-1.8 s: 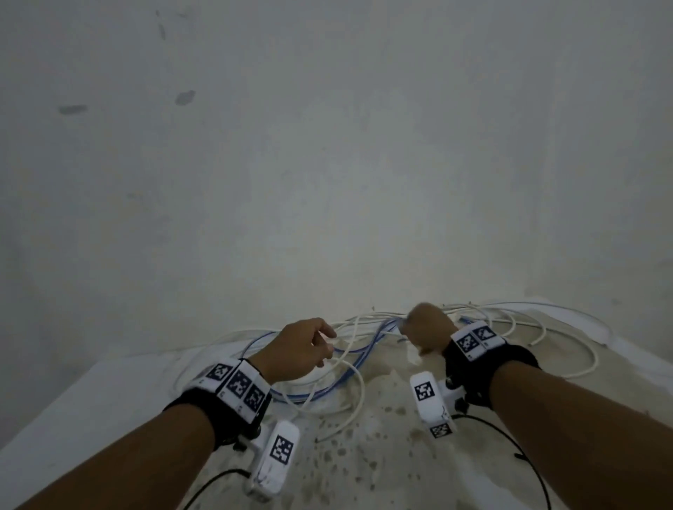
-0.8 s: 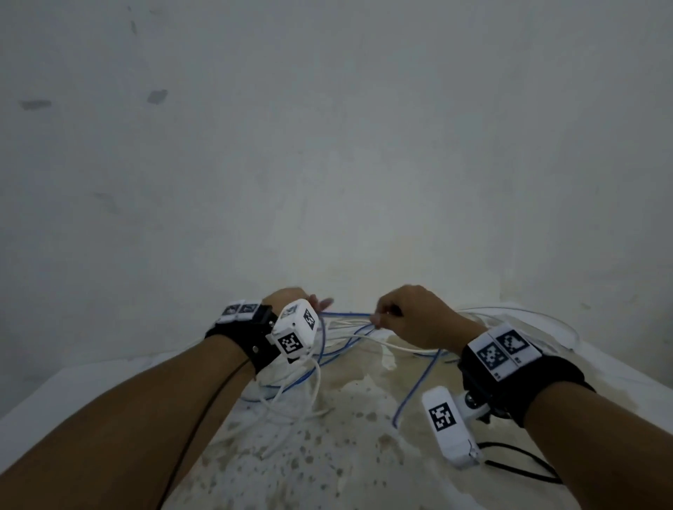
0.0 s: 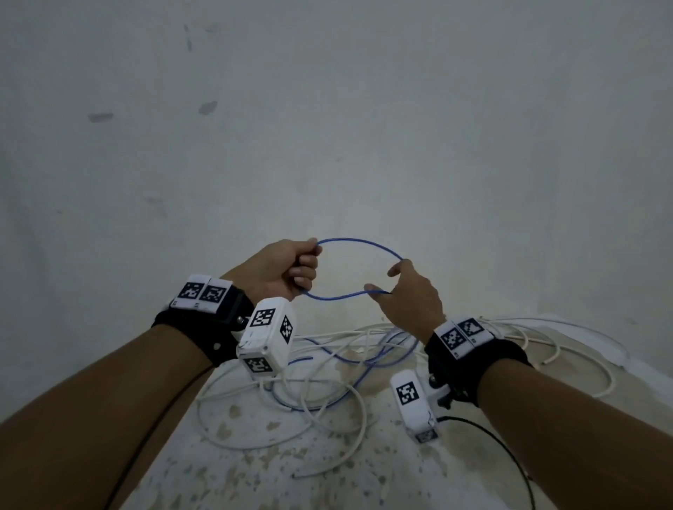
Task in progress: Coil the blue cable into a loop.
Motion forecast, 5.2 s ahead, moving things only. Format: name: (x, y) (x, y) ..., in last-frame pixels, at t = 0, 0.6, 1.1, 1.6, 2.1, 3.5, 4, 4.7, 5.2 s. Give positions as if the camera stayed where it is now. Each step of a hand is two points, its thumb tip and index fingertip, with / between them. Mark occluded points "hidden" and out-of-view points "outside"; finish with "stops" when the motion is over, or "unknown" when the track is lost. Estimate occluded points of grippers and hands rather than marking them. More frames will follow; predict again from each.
blue cable: (352, 276) (320, 310) (325, 320) (356, 349) (336, 327) (318, 328) (323, 339) (311, 360) (301, 357)
left hand: (316, 243)/(316, 251) (261, 272)/(263, 275) (263, 272)/(269, 276) (285, 311)/(287, 310) (306, 337)/(310, 371) (307, 295)/(318, 299) (294, 309)/(307, 315) (306, 302)/(313, 313) (298, 308)/(299, 317)
right hand: (366, 284)/(391, 279) (386, 316)/(414, 342) (419, 300)/(416, 307) (438, 299)/(422, 308) (375, 302)/(364, 294) (338, 276)/(327, 283) (345, 295)/(330, 302) (321, 311)/(318, 321) (307, 310)/(306, 315)

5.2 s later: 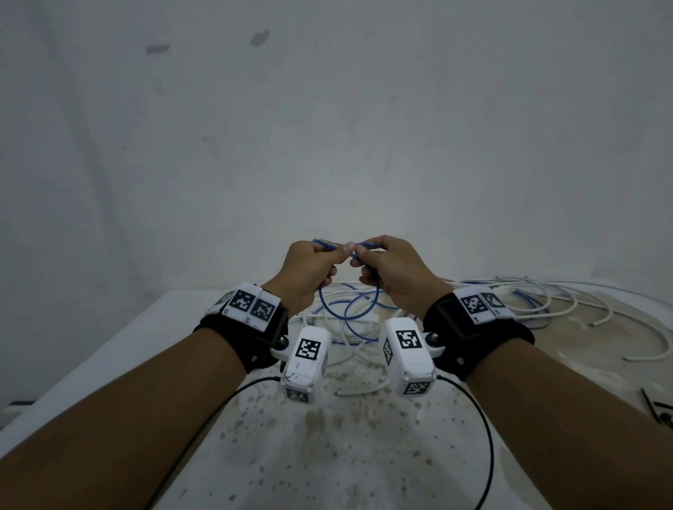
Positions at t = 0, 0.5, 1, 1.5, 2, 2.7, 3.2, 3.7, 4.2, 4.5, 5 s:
blue cable: (349, 289) (350, 289) (345, 285) (346, 286) (355, 288) (407, 239) (372, 245) (352, 248) (348, 259) (344, 268) (337, 263)
left hand: (349, 243)/(349, 253) (350, 244)/(349, 260) (349, 243)/(345, 256) (352, 235)/(350, 251) (349, 231)/(353, 251) (362, 256)/(368, 258) (340, 222)/(352, 225) (327, 219)/(345, 223) (330, 223)/(348, 226) (353, 216)/(345, 241) (341, 214)/(336, 235)
right hand: (358, 247)/(357, 251) (368, 249)/(368, 254) (363, 236)/(365, 262) (361, 234)/(358, 257) (360, 236)/(364, 258) (451, 205)/(441, 220) (403, 226)/(400, 239) (383, 219)/(380, 236) (372, 230)/(374, 249) (363, 231)/(364, 252) (366, 229)/(362, 234)

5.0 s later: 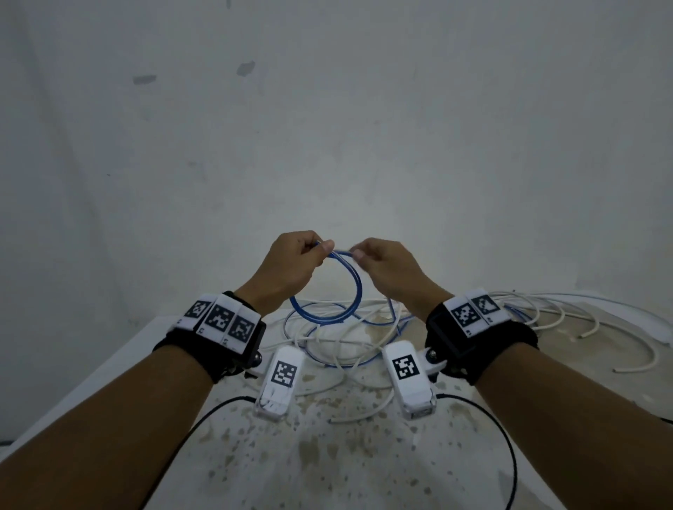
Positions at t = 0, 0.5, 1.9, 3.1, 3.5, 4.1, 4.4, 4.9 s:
blue cable: (327, 287) (323, 274) (338, 248) (320, 272) (318, 283) (324, 290) (325, 296) (331, 305)
left hand: (329, 238)/(325, 259) (311, 221)/(320, 237) (305, 250)/(316, 258) (302, 231)/(317, 236) (313, 232)/(326, 244) (317, 235)/(326, 245) (318, 242)/(327, 255) (329, 254)/(327, 268)
right hand: (355, 251)/(351, 256) (350, 237)/(349, 248) (377, 230)/(362, 250) (350, 247)/(337, 264) (345, 250)/(338, 270) (340, 247)/(337, 268) (342, 256)/(338, 274) (346, 256)/(340, 282)

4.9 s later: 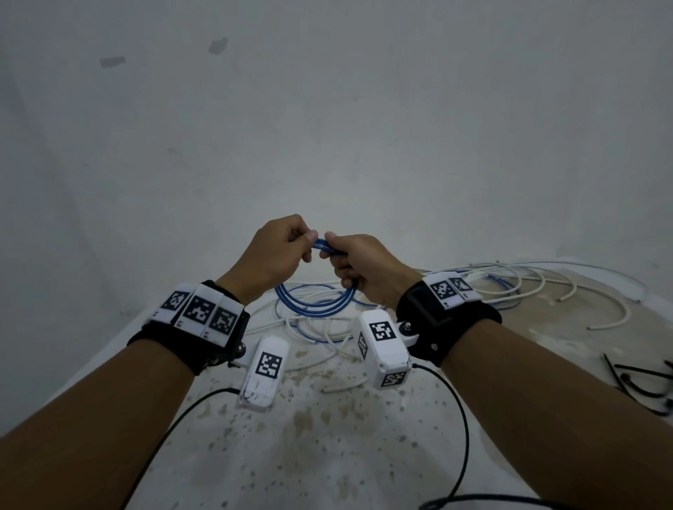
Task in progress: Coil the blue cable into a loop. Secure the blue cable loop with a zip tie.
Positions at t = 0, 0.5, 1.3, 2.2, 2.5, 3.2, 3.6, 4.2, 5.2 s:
blue cable: (317, 280) (362, 297) (517, 321) (507, 336) (493, 332) (486, 330) (440, 331) (346, 326) (338, 315)
black zip tie: hidden hidden hidden hidden hidden (595, 336) (500, 274) (362, 314) (340, 273)
left hand: (312, 230)/(311, 244) (363, 250)/(358, 266) (525, 268)/(525, 286) (511, 282)/(512, 302) (497, 278)/(495, 297) (488, 278)/(489, 294) (439, 280)/(441, 296) (345, 277)/(346, 291) (335, 270)/(339, 283)
right hand: (329, 231)/(323, 257) (374, 255)/(371, 278) (549, 263)/(531, 296) (605, 362)/(635, 370) (603, 368)/(642, 380) (593, 325)/(588, 320) (503, 309)/(506, 311) (380, 284)/(366, 284) (352, 273)/(344, 260)

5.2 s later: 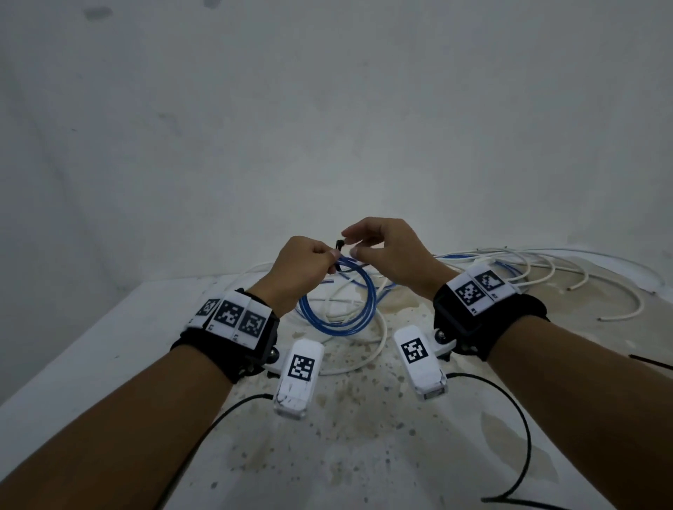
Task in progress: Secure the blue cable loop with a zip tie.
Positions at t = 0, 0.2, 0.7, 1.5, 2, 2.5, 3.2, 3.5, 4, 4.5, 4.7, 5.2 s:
blue cable: (338, 297) (328, 291) (337, 305) (325, 308) (306, 315) (303, 315) (320, 312) (329, 321) (335, 306) (330, 316) (333, 303) (332, 306)
black zip tie: (341, 252) (324, 243) (336, 238) (321, 266) (323, 268) (316, 276) (327, 245) (329, 250) (337, 234) (332, 240) (324, 228) (330, 236)
left hand: (336, 248)/(340, 263) (318, 243)/(327, 252) (328, 254)/(336, 265) (310, 268)/(315, 279) (311, 265)/(307, 286) (310, 266)/(314, 281) (316, 262)/(321, 280) (317, 274)/(329, 286) (321, 255)/(333, 268) (320, 264)/(333, 270) (320, 255)/(330, 262) (318, 255)/(330, 258)
right hand: (353, 253)/(345, 238) (332, 271)/(328, 258) (341, 229)/(336, 242) (327, 249)/(323, 251) (318, 252)/(324, 260) (317, 257)/(320, 265) (319, 238)/(321, 249) (319, 237)/(330, 255) (325, 220)/(338, 238) (320, 223)/(330, 242) (310, 209)/(323, 227) (320, 223)/(324, 244)

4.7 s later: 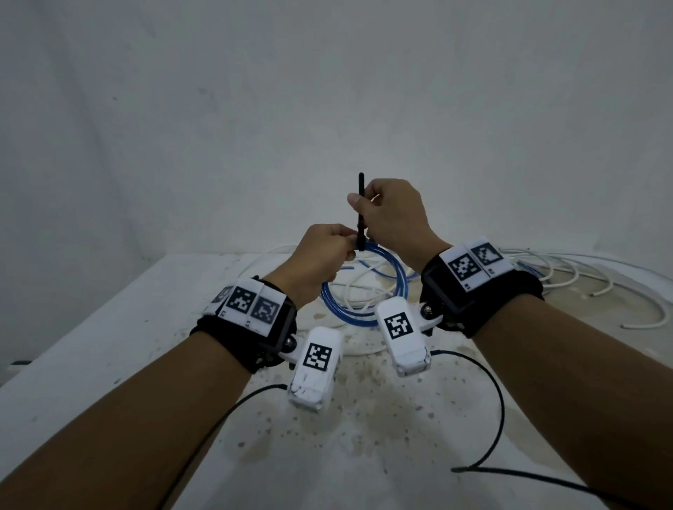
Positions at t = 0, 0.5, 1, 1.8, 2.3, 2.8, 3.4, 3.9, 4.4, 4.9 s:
blue cable: (364, 285) (363, 288) (363, 285) (352, 301) (359, 303) (350, 309) (330, 289) (307, 264) (249, 252) (198, 242)
black zip tie: (361, 211) (365, 219) (361, 207) (355, 225) (355, 222) (368, 230) (337, 242) (329, 195) (289, 214) (238, 220)
left hand: (354, 238)/(365, 245) (353, 238)/(365, 242) (349, 237)/(364, 241) (348, 249)/(354, 263) (354, 255)/(368, 260) (362, 254)/(354, 279) (328, 240)/(337, 253) (292, 204)/(300, 230) (210, 219)/(226, 231) (160, 236)/(167, 248)
right hand: (349, 192)/(359, 211) (357, 207)/(358, 228) (354, 212)/(360, 228) (350, 228)/(353, 244) (353, 226)/(344, 243) (365, 231)/(354, 238) (333, 229)/(322, 254) (315, 213)/(318, 223) (272, 222)/(269, 233) (220, 229)/(220, 235)

